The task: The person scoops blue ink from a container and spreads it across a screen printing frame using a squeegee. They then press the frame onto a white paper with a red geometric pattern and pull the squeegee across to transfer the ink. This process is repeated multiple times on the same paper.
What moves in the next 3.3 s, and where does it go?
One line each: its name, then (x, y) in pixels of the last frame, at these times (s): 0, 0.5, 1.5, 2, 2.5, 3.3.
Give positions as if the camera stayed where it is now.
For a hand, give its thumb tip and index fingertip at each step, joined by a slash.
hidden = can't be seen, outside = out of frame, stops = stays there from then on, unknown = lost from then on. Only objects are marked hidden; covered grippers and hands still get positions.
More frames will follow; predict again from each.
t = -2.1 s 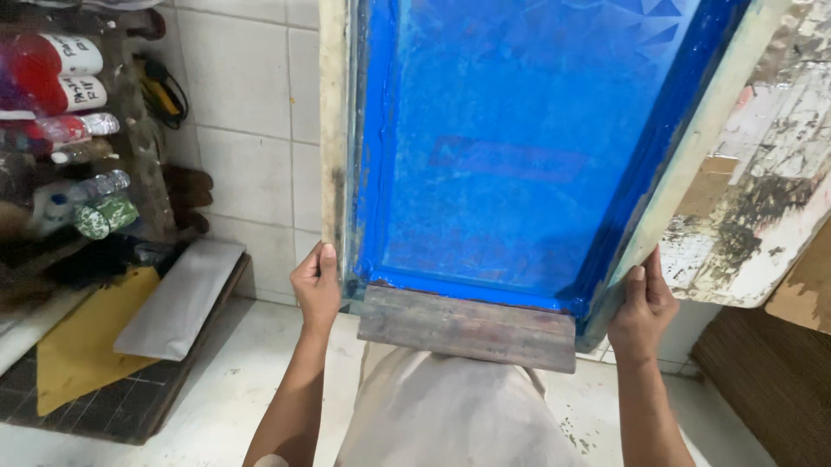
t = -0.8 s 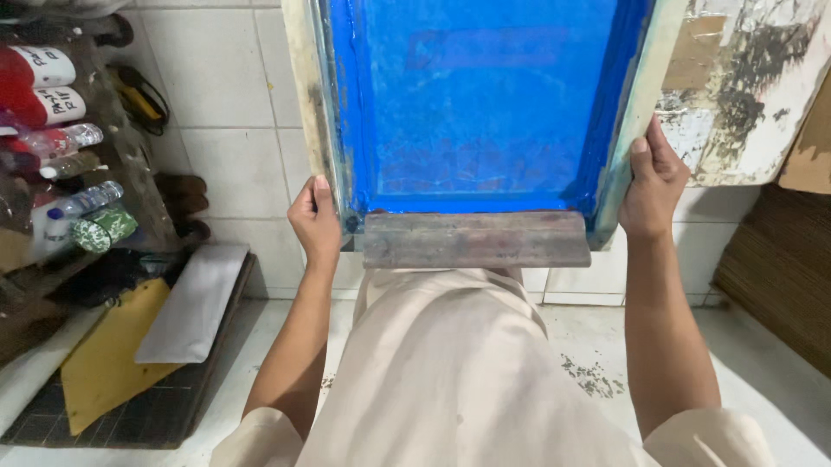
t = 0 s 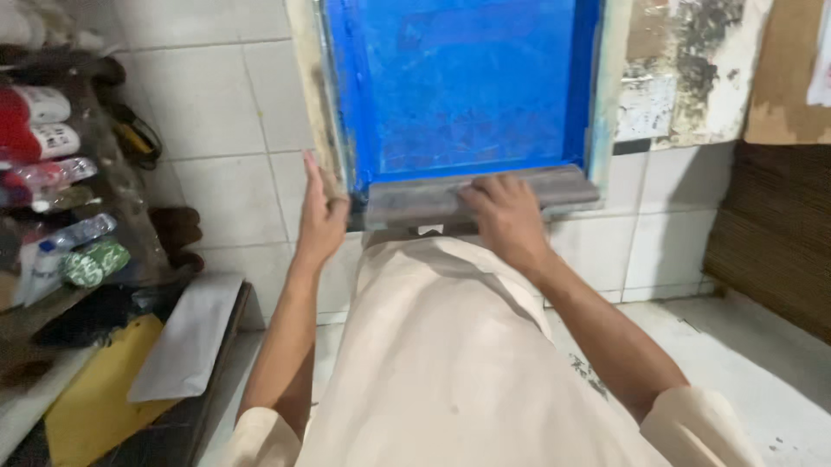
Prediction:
wooden screen printing frame with blue mesh: (470, 62) (458, 70) (467, 5) outside (456, 16) (458, 68)
wooden squeegee: (480, 196) (494, 167) outside outside outside (485, 184)
left hand: (338, 198)/(309, 158) (403, 230)/(319, 166) (404, 222)/(321, 169) (403, 225)/(320, 172) (399, 218)/(318, 170) (398, 231)/(315, 165)
right hand: (475, 213)/(462, 201) (485, 186)/(492, 177) outside outside outside (480, 195)/(470, 189)

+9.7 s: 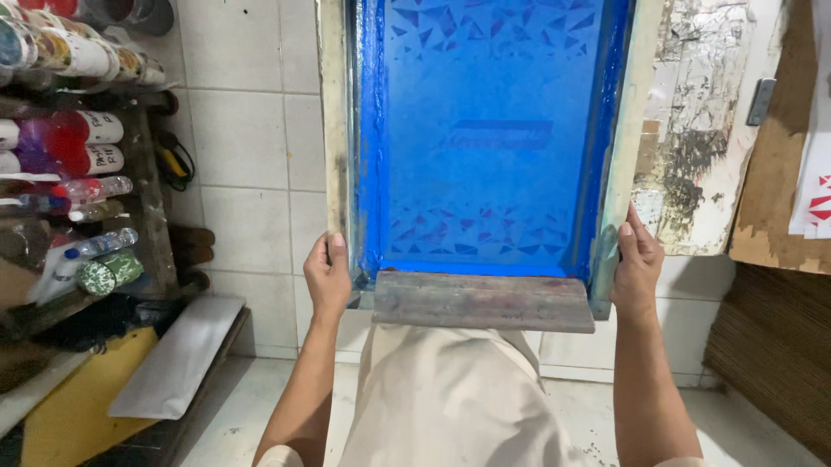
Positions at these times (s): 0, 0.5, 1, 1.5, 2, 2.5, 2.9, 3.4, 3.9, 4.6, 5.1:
wooden screen printing frame with blue mesh: (486, 132) (481, 131) (479, 132) (477, 143) (474, 149) (475, 154) (475, 158) (473, 159) (467, 165) (464, 135) (478, 111)
wooden squeegee: (483, 302) (480, 291) (478, 291) (472, 282) (469, 278) (469, 276) (473, 277) (473, 278) (482, 256) (489, 218) (494, 120)
left hand: (339, 248)/(343, 242) (336, 242)/(341, 236) (338, 242)/(340, 236) (339, 229)/(344, 251) (340, 227)/(341, 252) (341, 226)/(339, 253) (341, 226)/(338, 252) (340, 228)/(344, 250) (371, 281)/(326, 235) (399, 297)/(331, 234) (402, 296)/(333, 241)
right hand: (626, 231)/(632, 208) (621, 219)/(627, 195) (614, 222)/(623, 198) (607, 219)/(611, 193) (603, 215)/(610, 190) (603, 215)/(610, 191) (605, 215)/(613, 191) (603, 215)/(611, 192) (463, 281)/(460, 260) (483, 226)/(488, 231) unknown

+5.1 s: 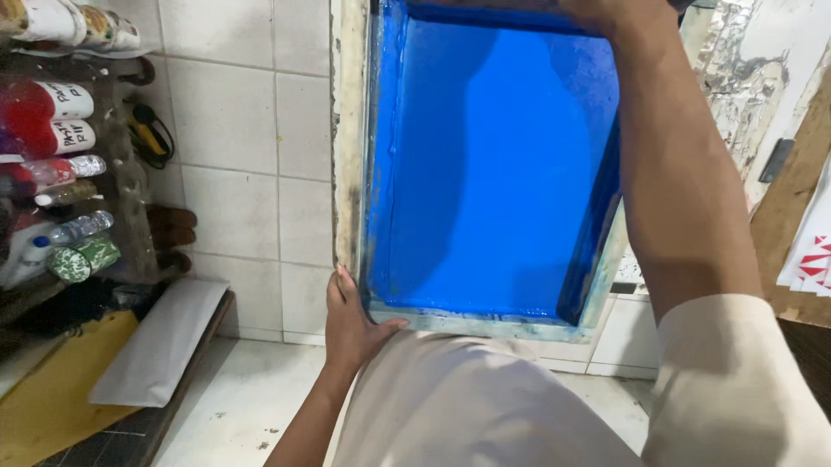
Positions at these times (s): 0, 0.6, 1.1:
wooden screen printing frame with blue mesh: (500, 145) (497, 153) (493, 181)
wooden squeegee: (521, 171) (553, 15) (512, 206)

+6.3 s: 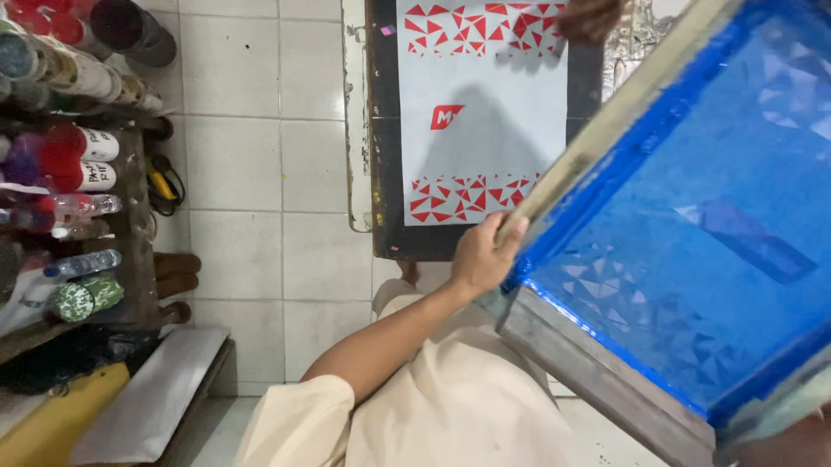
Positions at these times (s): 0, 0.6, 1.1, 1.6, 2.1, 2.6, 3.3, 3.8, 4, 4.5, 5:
wooden screen printing frame with blue mesh: (734, 233) (500, 117) (489, 119) (487, 121) (484, 127) (486, 129) (485, 134) (486, 140) (487, 140) (489, 136) (485, 133)
wooden squeegee: (604, 379) (504, 268) (497, 265) (497, 261) (495, 263) (494, 242) (493, 242) (495, 240) (495, 240) (498, 236) (492, 241)
left hand: (532, 235)/(522, 229) (367, 218)/(369, 219) (357, 228)/(363, 229) (359, 229)/(362, 228) (358, 231)/(359, 229) (365, 201)/(368, 225) (370, 198)/(374, 218) (369, 198)/(371, 221) (368, 199)/(370, 222) (369, 199)/(369, 224) (368, 201)/(373, 209)
right hand: outside (631, 189)/(627, 173) (616, 185)/(616, 168) (613, 181)/(612, 162) (609, 184)/(609, 166) (603, 179)/(604, 163) (603, 182)/(610, 167) (604, 182)/(607, 165) (603, 178)/(608, 161) (601, 169)/(602, 153) (600, 179)/(601, 162)

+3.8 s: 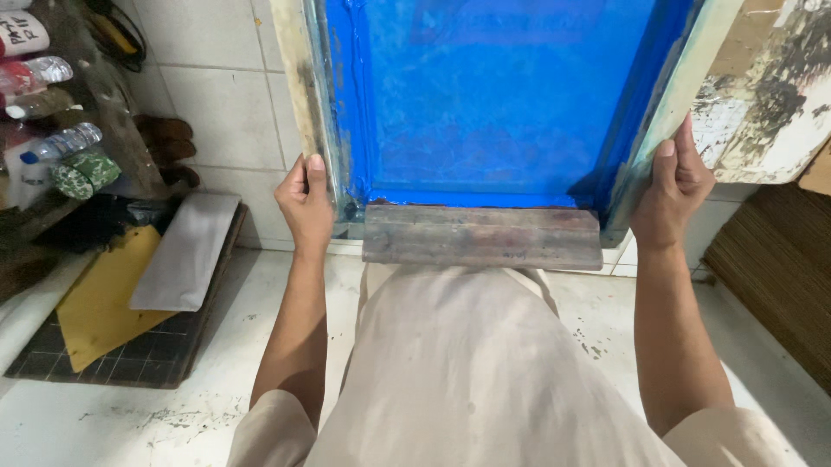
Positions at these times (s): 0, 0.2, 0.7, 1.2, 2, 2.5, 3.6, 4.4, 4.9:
wooden screen printing frame with blue mesh: (496, 71) (498, 72) (499, 72) (496, 57) (497, 28) (496, 30) (474, 101) outside (506, 5)
wooden squeegee: (482, 236) (482, 236) (485, 238) (478, 237) (477, 239) (479, 239) (503, 207) outside outside
left hand: (316, 165)/(323, 192) (316, 164)/(324, 192) (316, 165)/(322, 197) (316, 168)/(329, 167) (319, 178)/(317, 162) (314, 177)/(316, 167) (392, 253)/(305, 187) (398, 245)/(316, 180) (397, 242)/(316, 183)
right hand: (669, 155)/(688, 123) (669, 151)/(690, 119) (668, 149)/(685, 112) (663, 156)/(679, 118) (659, 149)/(677, 125) (666, 150)/(686, 125) (499, 224)/(505, 219) outside outside

